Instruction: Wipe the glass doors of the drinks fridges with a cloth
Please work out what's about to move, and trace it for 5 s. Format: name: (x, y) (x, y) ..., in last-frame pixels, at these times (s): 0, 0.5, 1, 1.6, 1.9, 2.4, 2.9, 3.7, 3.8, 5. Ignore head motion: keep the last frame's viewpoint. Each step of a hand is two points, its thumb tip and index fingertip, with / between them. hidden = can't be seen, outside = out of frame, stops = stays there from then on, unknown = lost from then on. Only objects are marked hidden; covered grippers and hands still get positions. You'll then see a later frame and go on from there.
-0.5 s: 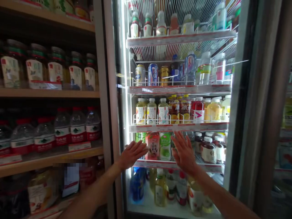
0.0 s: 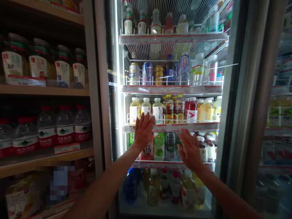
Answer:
small pale wiping cloth: (149, 120) (173, 144) (171, 112) (168, 124) (214, 132) (202, 137) (196, 142) (197, 137) (187, 140) (160, 127)
left hand: (152, 133)/(156, 124) (172, 142)/(183, 138) (174, 127)/(180, 117) (162, 142)/(158, 129) (163, 142)/(158, 129) (163, 141)/(158, 129) (163, 147)/(158, 135) (160, 150)/(158, 139) (160, 150)/(159, 138) unknown
right hand: (179, 145)/(179, 134) (190, 147)/(191, 135) (190, 145)/(191, 133) (165, 131)/(164, 124) (202, 137)/(208, 127) (194, 143)/(197, 133) (193, 151)/(193, 141) (193, 144)/(195, 134) (189, 146)/(188, 138) (158, 136)/(154, 127)

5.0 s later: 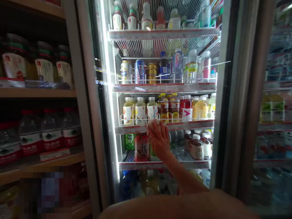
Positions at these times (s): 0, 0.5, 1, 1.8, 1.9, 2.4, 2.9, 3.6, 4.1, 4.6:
small pale wiping cloth: (153, 127) (153, 129) (202, 106) (155, 120) (171, 104) (156, 99) (121, 101) (136, 71) (147, 75) (184, 62)
right hand: (152, 137)/(147, 127) (152, 140)/(146, 132) (190, 116)/(194, 104) (165, 121)/(159, 111) (168, 116)/(166, 104) (153, 112)/(147, 99) (128, 110)/(115, 98) (135, 86)/(127, 72) (149, 87)/(141, 75) (176, 75)/(176, 60)

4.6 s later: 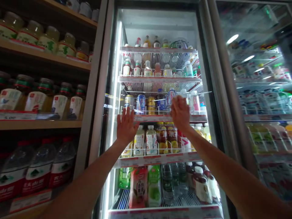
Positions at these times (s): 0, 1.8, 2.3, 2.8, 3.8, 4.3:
small pale wiping cloth: (179, 101) (152, 113) (150, 107) (158, 100) (162, 101) (149, 103)
left hand: (139, 122)/(134, 109) (132, 117)/(127, 107) (154, 113)/(155, 105) (163, 106)/(163, 98) (166, 108)/(165, 103) (157, 110)/(155, 101)
right hand: (173, 110)/(172, 99) (149, 122)/(149, 111) (176, 114)/(181, 101) (178, 115)/(181, 105) stops

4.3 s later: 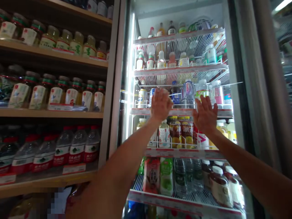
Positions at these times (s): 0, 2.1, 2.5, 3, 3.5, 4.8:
small pale wiping cloth: (162, 96) hidden (150, 107) (148, 107) (146, 111) (141, 122)
left hand: (170, 102)/(168, 93) (169, 129)/(176, 120) (155, 115)/(158, 106) (153, 116)/(155, 106) (151, 120)/(153, 111) (146, 128)/(147, 119)
right hand: (193, 109)/(195, 98) (188, 124)/(194, 107) (187, 123)/(192, 110) (190, 123)/(190, 110) stops

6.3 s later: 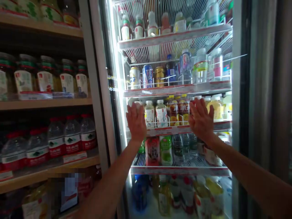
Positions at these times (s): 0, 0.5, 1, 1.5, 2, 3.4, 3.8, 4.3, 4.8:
small pale wiping cloth: (137, 108) (161, 113) (171, 111) (165, 120) (169, 105) (162, 99) (162, 107) (152, 100) (150, 99)
left hand: (145, 119)/(147, 108) (159, 121)/(165, 112) (167, 117)/(175, 109) (160, 124)/(169, 118) (162, 110)/(171, 101) (159, 105)/(167, 96) (159, 112)/(169, 105) (152, 106)/(158, 97) (152, 105)/(158, 95)

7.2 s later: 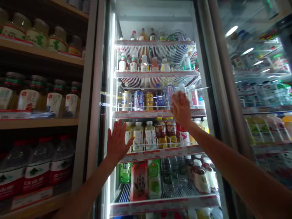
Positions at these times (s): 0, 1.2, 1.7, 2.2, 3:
left hand: (133, 136)/(126, 122) (138, 145)/(129, 133) (138, 147)/(129, 133) (139, 159)/(131, 145) (137, 159)/(132, 147)

